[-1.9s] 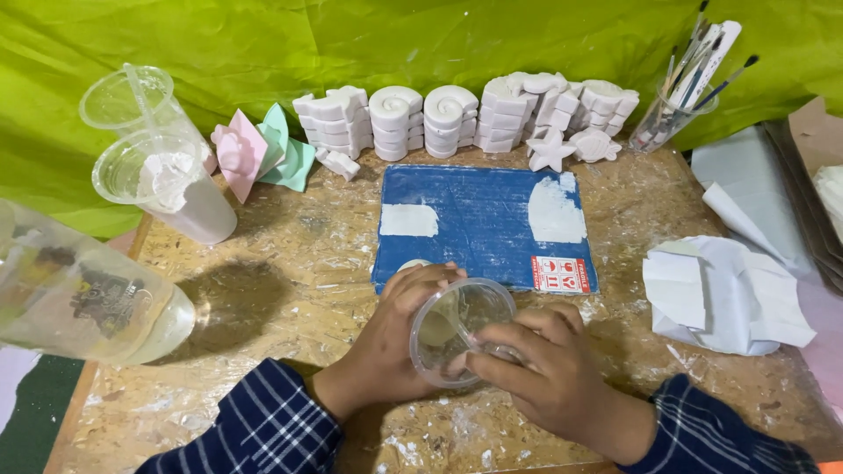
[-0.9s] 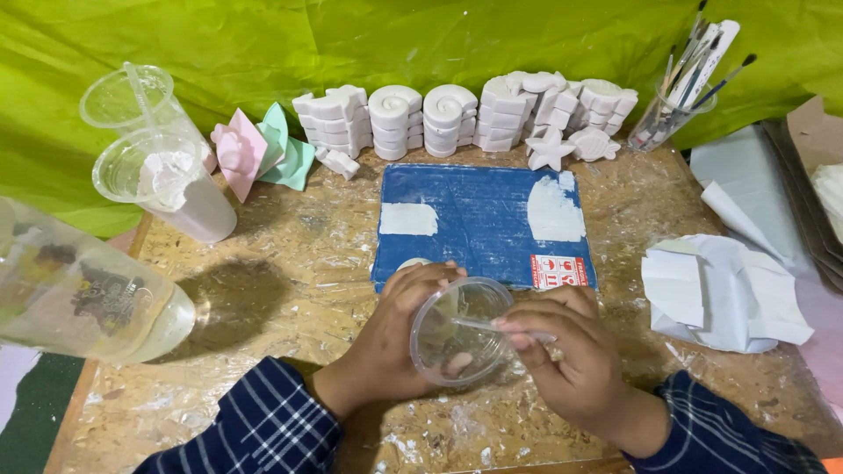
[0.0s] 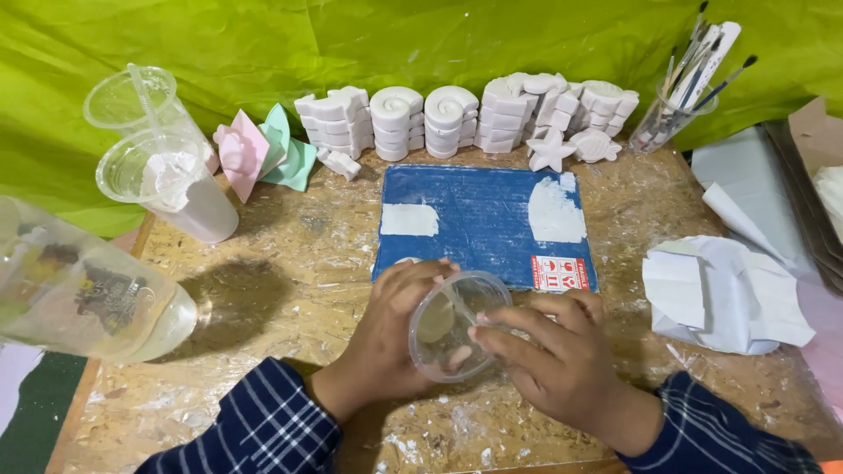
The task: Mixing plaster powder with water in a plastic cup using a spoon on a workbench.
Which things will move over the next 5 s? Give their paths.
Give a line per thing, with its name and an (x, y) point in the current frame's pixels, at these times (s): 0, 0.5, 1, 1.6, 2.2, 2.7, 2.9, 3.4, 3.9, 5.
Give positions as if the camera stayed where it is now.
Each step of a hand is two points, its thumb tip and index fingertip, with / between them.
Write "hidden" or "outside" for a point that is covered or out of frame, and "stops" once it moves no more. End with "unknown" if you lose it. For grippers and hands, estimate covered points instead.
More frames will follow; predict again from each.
clear plastic mixing cup: (453, 323) (433, 297) (428, 292) (444, 313) (454, 320) (456, 324) stops
clear plastic spoon: (469, 315) (472, 288) (454, 303) (467, 315) (468, 313) (473, 328) (470, 331) (483, 328) (474, 329) (489, 334)
left hand: (475, 363)/(444, 282) (469, 336)/(426, 263) (450, 317)/(403, 260) (470, 360)/(434, 285) (471, 363)/(450, 284) (472, 364)/(452, 289) (477, 374)/(460, 295) (480, 370)/(465, 296) (478, 375)/(460, 294) (475, 369)/(455, 291)
right hand: (497, 341)/(481, 338) (511, 287)/(496, 279) (504, 332)/(493, 316) (496, 333)/(478, 332) (493, 338)/(477, 332) (488, 353)/(485, 353) (479, 350)/(481, 352) (508, 344)/(499, 331) (499, 341)/(484, 351) (531, 350)/(521, 344)

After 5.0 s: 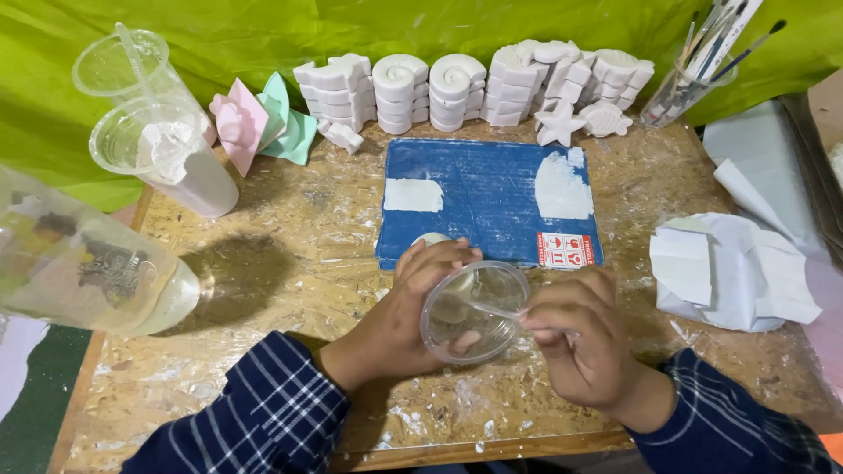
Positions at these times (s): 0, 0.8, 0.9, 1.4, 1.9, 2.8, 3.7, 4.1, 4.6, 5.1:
clear plastic spoon: (495, 311) (489, 294) (485, 293) (469, 311) (472, 318) (472, 323) (480, 324) (481, 311) (509, 304) (489, 325)
left hand: (481, 345)/(462, 268) (481, 346)/(463, 269) (483, 344)/(462, 268) (484, 356)/(461, 265) (488, 361)/(472, 279) (488, 365)/(470, 280) (487, 354)/(470, 281) (489, 360)/(473, 280) (487, 358)/(470, 277) (486, 353)/(470, 279)
right hand: (538, 327)/(528, 321) (507, 318)/(506, 305) (494, 318)/(501, 304) (509, 318)/(485, 332) (484, 335)/(481, 343) (484, 340)/(480, 348) (507, 338)/(501, 347) (512, 327)/(490, 339) (553, 309)/(544, 308) (523, 346)/(516, 349)

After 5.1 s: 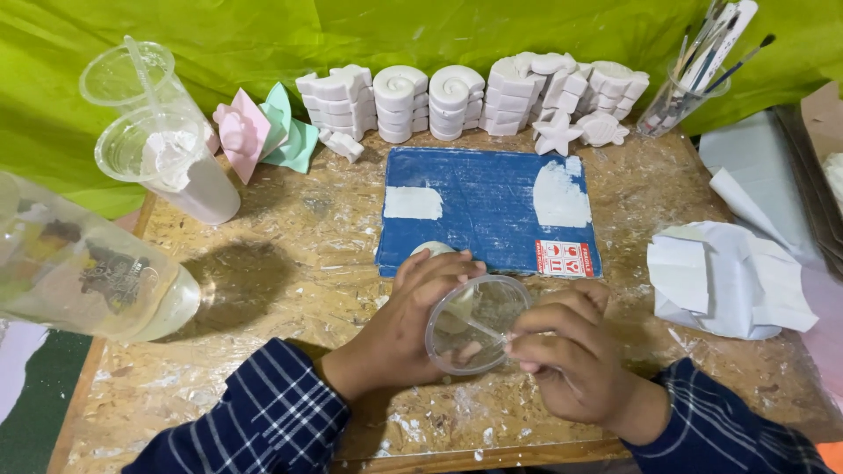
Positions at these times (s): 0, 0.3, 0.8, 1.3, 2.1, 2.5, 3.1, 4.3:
clear plastic mixing cup: (468, 316) (465, 315) (469, 319) (470, 317) (277, 260) (285, 245) (282, 239) (291, 237)
clear plastic spoon: (487, 330) (480, 315) (476, 312) (472, 323) (286, 223) (286, 223) (286, 223) hidden
clear plastic spoon dusted with powder: (142, 74) (142, 74) (142, 74) (142, 74) (142, 74) (122, 82) (166, 103) (295, 130)
left hand: (484, 358)/(468, 285) (485, 365)/(464, 279) (485, 362)/(467, 281) (488, 369)/(469, 281) (326, 291)/(220, 228) (336, 274)/(223, 217) (333, 266)/(224, 216) (335, 266)/(241, 213)
right hand: (520, 351)/(514, 354) (494, 341)/(489, 341) (511, 325)/(488, 341) (501, 336)/(479, 348) (219, 134)/(209, 86) (112, 97)/(140, 109) (168, 90)/(179, 113) (329, 75)/(323, 94)

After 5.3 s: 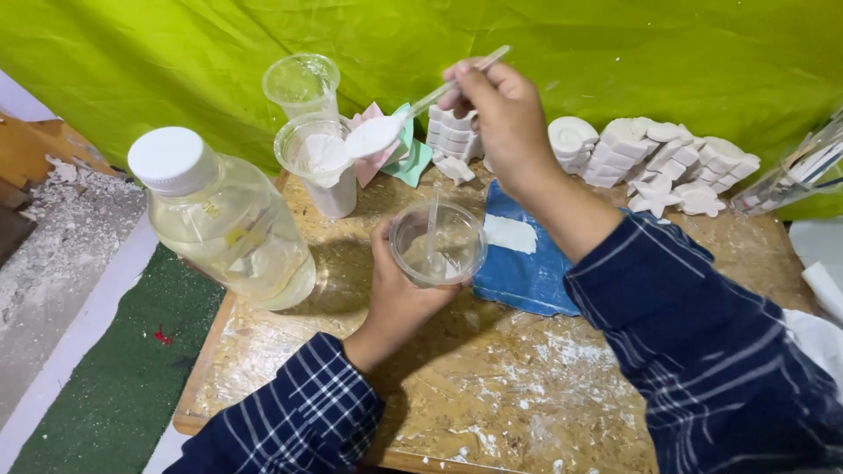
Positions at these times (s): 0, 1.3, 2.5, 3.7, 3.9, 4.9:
clear plastic mixing cup: (435, 246) (565, 310) (570, 334) stops
clear plastic spoon: (432, 230) (573, 345) (579, 352) (575, 348) (571, 349) (574, 343)
clear plastic spoon dusted with powder: (419, 107) (417, 149) stops
left hand: (466, 282)/(404, 214) (576, 353)/(546, 273) (577, 379)/(580, 312) stops
right hand: (465, 71)/(446, 80) (655, 376)/(623, 368) (610, 390)/(608, 381) (595, 381)/(588, 368) (594, 385)/(590, 373) (602, 376)/(591, 369)

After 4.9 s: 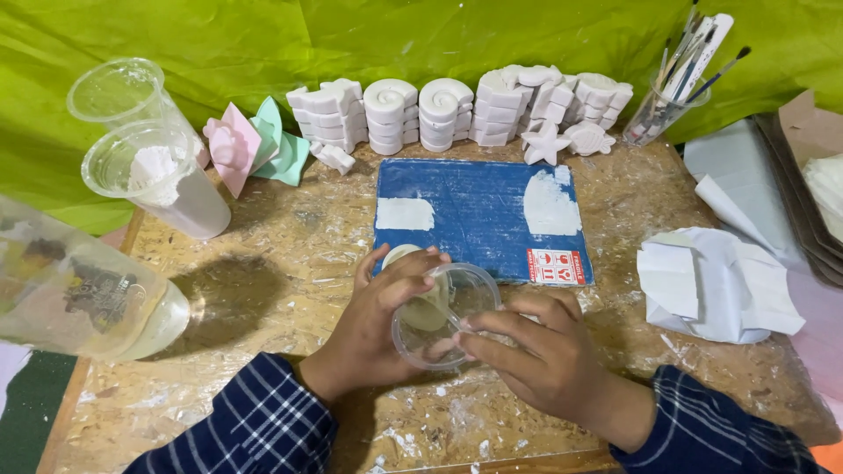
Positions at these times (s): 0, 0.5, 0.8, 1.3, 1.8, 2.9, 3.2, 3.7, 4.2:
clear plastic spoon: (452, 316) (449, 323) (469, 328) (457, 304) (477, 317) (477, 320) (464, 310) (450, 317) (470, 326)
right hand: (478, 344)/(464, 340) (473, 350)/(465, 340) (513, 352)/(505, 338) (481, 334)/(464, 325) (513, 331)/(509, 318) (513, 337)/(511, 324) (498, 327)/(482, 330) (481, 340)/(465, 339) (506, 347)/(499, 342)

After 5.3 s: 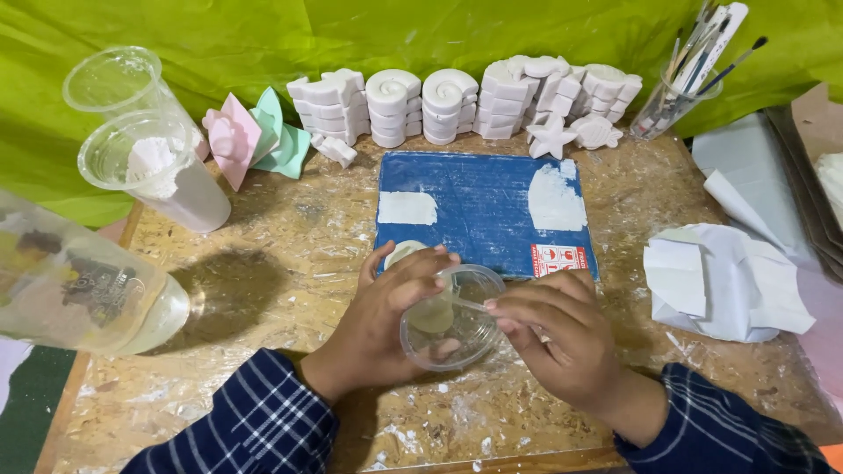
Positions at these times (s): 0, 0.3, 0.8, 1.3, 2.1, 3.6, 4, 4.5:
clear plastic spoon: (472, 305) (456, 323) (457, 316) (453, 322) (465, 302) (457, 310) stops
right hand: (500, 323)/(493, 309) (469, 350)/(467, 345) (491, 335)/(474, 338) (471, 350)/(466, 345) (493, 330)/(473, 326) (498, 326)/(469, 333) (480, 336)/(472, 337) (478, 340)/(463, 339)

